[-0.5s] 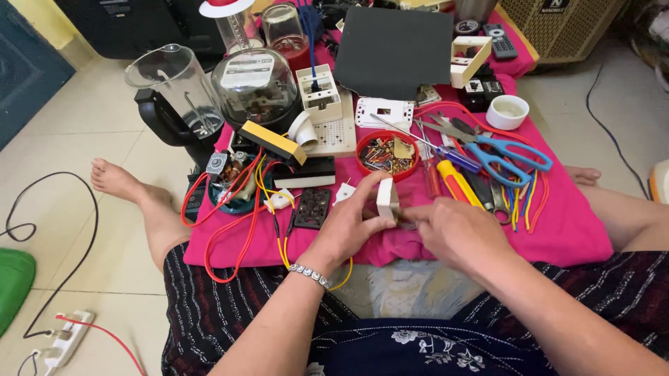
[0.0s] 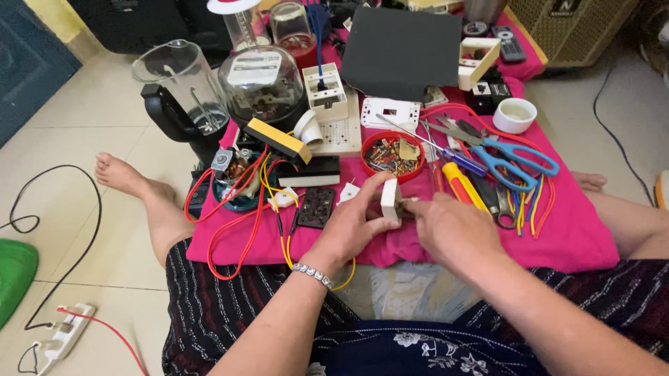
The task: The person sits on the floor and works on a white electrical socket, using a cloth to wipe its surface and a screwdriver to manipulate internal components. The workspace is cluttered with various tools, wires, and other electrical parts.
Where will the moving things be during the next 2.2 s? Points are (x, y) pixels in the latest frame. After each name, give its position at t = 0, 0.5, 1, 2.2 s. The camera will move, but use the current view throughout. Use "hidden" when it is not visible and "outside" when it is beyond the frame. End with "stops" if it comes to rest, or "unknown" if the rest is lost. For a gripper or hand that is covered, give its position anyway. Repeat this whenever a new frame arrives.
small cleaning brush: (407, 209) (405, 208) (406, 209) (403, 196)

